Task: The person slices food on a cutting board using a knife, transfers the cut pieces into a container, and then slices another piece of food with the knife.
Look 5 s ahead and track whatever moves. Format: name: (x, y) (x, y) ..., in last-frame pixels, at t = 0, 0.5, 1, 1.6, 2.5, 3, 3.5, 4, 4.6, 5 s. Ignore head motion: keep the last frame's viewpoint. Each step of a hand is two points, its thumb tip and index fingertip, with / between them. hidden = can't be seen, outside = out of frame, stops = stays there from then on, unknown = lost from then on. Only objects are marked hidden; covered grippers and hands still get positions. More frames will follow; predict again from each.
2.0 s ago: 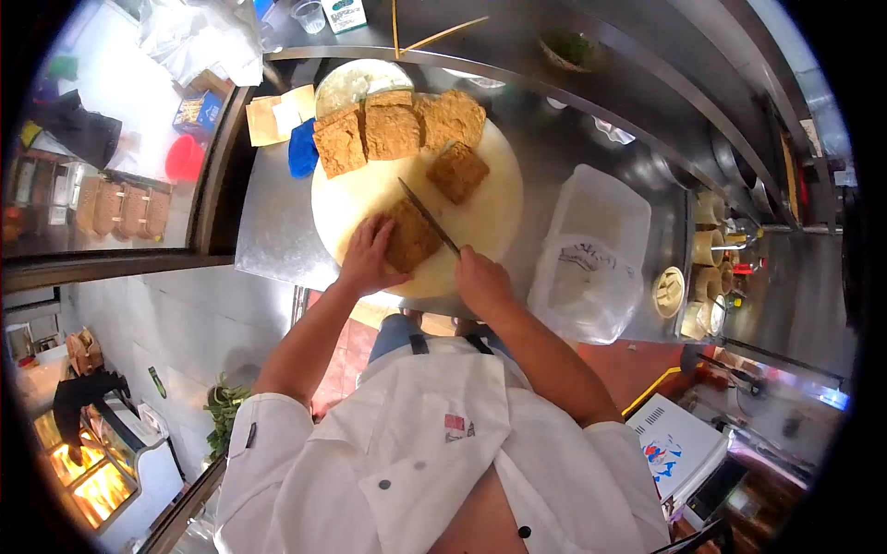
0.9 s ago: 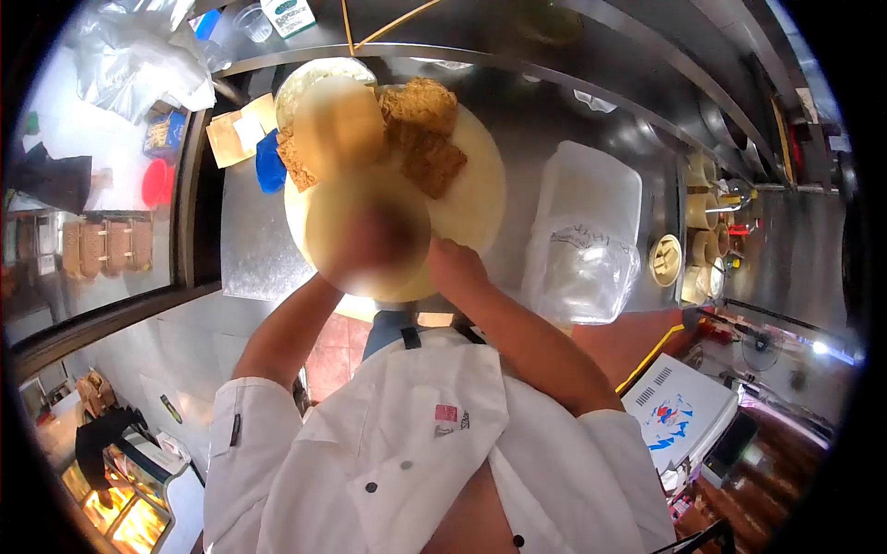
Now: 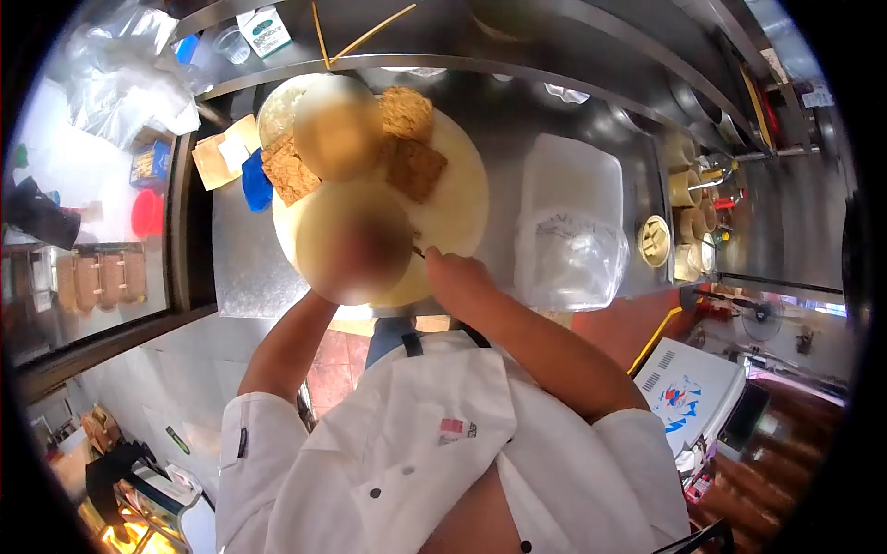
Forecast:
steel cleaver: (399, 240) (390, 235) (386, 230) (377, 228) (367, 229) (361, 233) (364, 236) (364, 241) (361, 242) (363, 231)
left hand: (380, 261)/(381, 234) (380, 266)/(381, 241) (388, 254)/(378, 249) (386, 258)/(383, 236) (375, 254)/(375, 249) (378, 260)/(374, 252) (366, 268)/(363, 248) (368, 269)/(367, 249) (372, 273)/(372, 255) (363, 272)/(361, 253)
right hand: (440, 277)/(437, 261) (435, 273)/(429, 256) (430, 272)/(430, 260) (431, 276)/(431, 264) (416, 272)/(417, 262) (406, 278)/(408, 271) (410, 286)/(412, 277) (413, 289)/(415, 279) (415, 295)/(416, 283) (410, 275)/(412, 270)

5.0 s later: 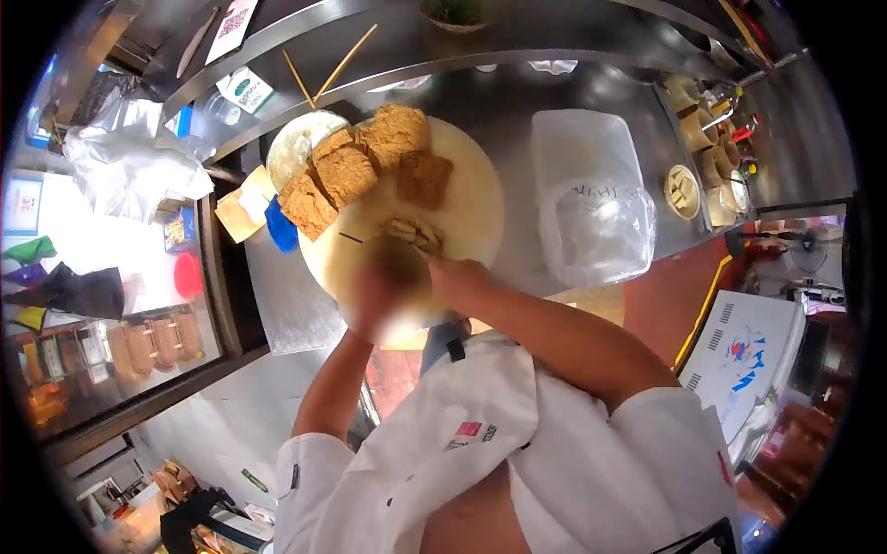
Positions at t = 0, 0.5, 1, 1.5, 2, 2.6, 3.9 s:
steel cleaver: (384, 249) (377, 257) (376, 263) (377, 268) (376, 262) (376, 262) (383, 276)
right hand: (438, 282)/(439, 276) (436, 289)/(437, 282) (435, 298)/(433, 292) (444, 306)/(436, 294) (440, 296)/(441, 290) (435, 290)/(436, 285) (445, 307)/(443, 297)

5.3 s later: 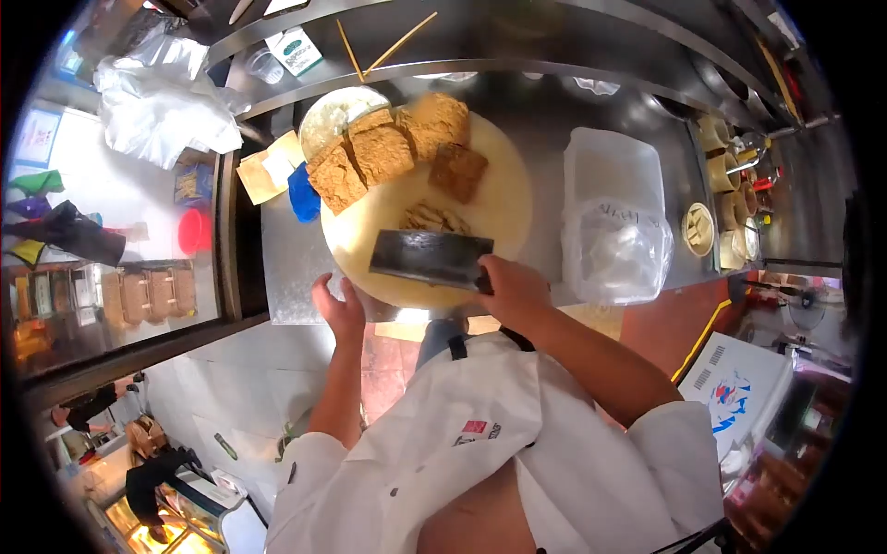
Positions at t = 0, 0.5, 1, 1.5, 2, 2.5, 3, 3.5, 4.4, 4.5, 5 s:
steel cleaver: (431, 258) (526, 248) (465, 240) (431, 250) (559, 269) (661, 285) (644, 264) (522, 247) (415, 252) (417, 251) (435, 232)
fried tofu block: (434, 226) (438, 236) (437, 236) (419, 241) (549, 258) (599, 240) stops
square fried tofu block: (457, 172) (457, 172) (457, 172) (457, 172) (457, 172) (457, 172) (435, 187) (410, 244) (422, 250) (424, 250) (418, 256)
left hand: (347, 282)/(330, 274) (455, 273)/(418, 215) (461, 260)/(441, 222) (437, 261)/(420, 239) (565, 285)/(554, 257) (606, 235)/(591, 225) (463, 193)/(440, 184) (435, 270)/(390, 244) (425, 274)/(419, 262) (425, 273)/(419, 262) (414, 282)/(410, 260)
right hand: (479, 290)/(485, 269) (542, 284)/(543, 299) (468, 277)/(472, 282) (444, 293)/(448, 291) (564, 322)/(559, 314) (662, 323)/(657, 322) (648, 319)/(652, 317) (540, 301)/(549, 301) (468, 291)/(474, 287) (471, 290)/(476, 287) (481, 276)/(484, 270)

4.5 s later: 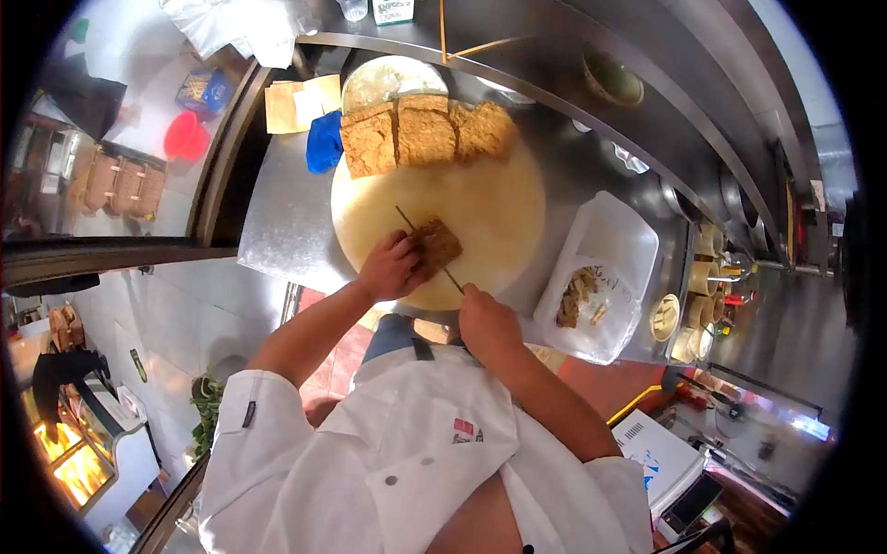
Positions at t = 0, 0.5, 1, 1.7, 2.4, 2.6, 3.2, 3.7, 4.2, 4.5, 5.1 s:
steel cleaver: (428, 248) (448, 235) (505, 268) (510, 268) (515, 265) (510, 261) (468, 231) (459, 231) (456, 235) (456, 233) (449, 231)
square fried tofu block: (432, 248) (426, 252) (440, 243) (444, 245) (468, 239) (436, 245) (447, 245) stops
left hand: (423, 270)/(421, 258) (410, 275)/(415, 253) (418, 270)/(455, 221) (435, 245)/(438, 241) (499, 251)/(498, 229) (420, 275)/(438, 221) (445, 265)/(450, 240) (450, 256)/(453, 245) (443, 256)/(444, 247) (452, 253)/(451, 245) (461, 255)/(452, 248)
right hand: (467, 304)/(472, 302) (476, 292)/(480, 288) (512, 314)/(518, 315) (515, 312)/(521, 314) (514, 314)/(518, 316) (512, 311)/(516, 313) (499, 283)/(502, 282) (498, 290)/(498, 281) (492, 299)/(492, 283) (496, 293)/(495, 282) (482, 290)/(485, 278)

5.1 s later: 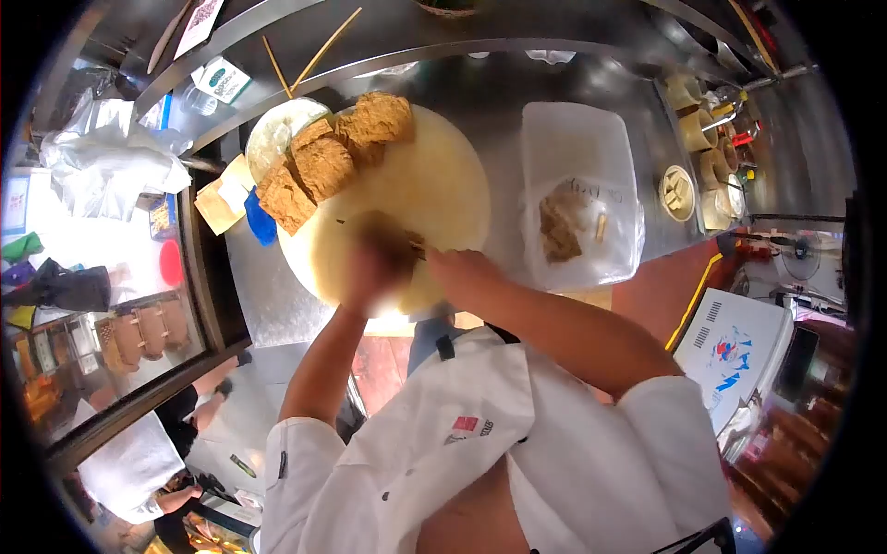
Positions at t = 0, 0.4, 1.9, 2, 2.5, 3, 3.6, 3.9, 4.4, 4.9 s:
steel cleaver: (381, 238) (378, 240) (371, 244) (369, 239) (369, 243) (366, 244) (365, 246) (366, 258) (365, 260) (367, 265)
left hand: (407, 253)/(397, 249) (404, 257)/(396, 251) (391, 276)/(385, 257) (391, 274)/(384, 256) (390, 274)/(384, 258) (386, 275)/(383, 261) (385, 277)/(381, 264) (386, 279)/(382, 267) (385, 280)/(382, 272) (384, 281)/(381, 278)
right hand: (443, 275)/(441, 261) (445, 280)/(441, 268) (433, 287)/(431, 275) (430, 274)/(429, 264) (433, 274)/(431, 264) (429, 279)/(427, 263) (428, 275)/(428, 265) (432, 294)/(426, 278) (430, 299)/(428, 285) (440, 302)/(434, 287)

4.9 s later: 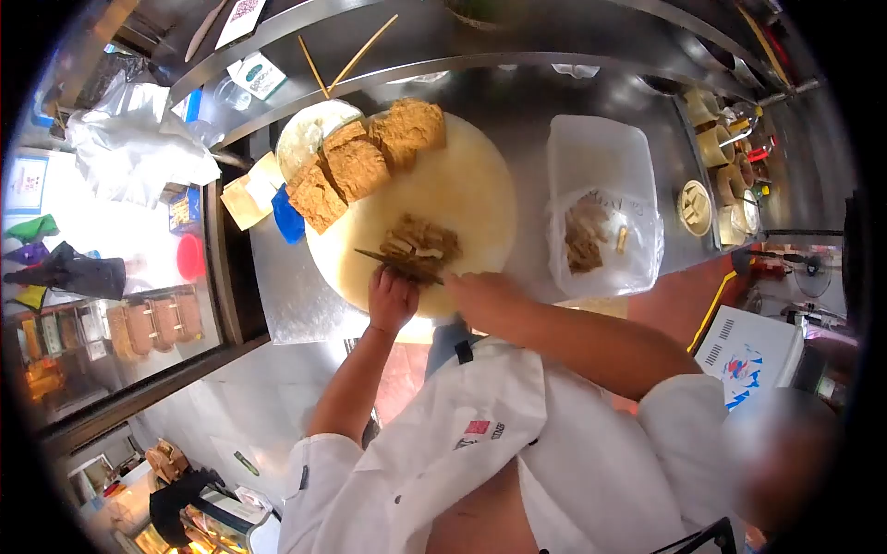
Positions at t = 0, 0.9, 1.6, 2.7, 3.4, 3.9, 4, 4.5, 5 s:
steel cleaver: (398, 266) (396, 259) (391, 269) (402, 269) (379, 257) (399, 275) (402, 275) (390, 268) (386, 260)
right hand: (468, 305)/(462, 290) (457, 288)/(459, 280) (454, 308)/(450, 288) (464, 298)/(461, 291) (438, 286)/(436, 277) (469, 306)/(466, 297) (471, 306)/(467, 297) (449, 303)/(447, 294) (443, 286)/(442, 280)

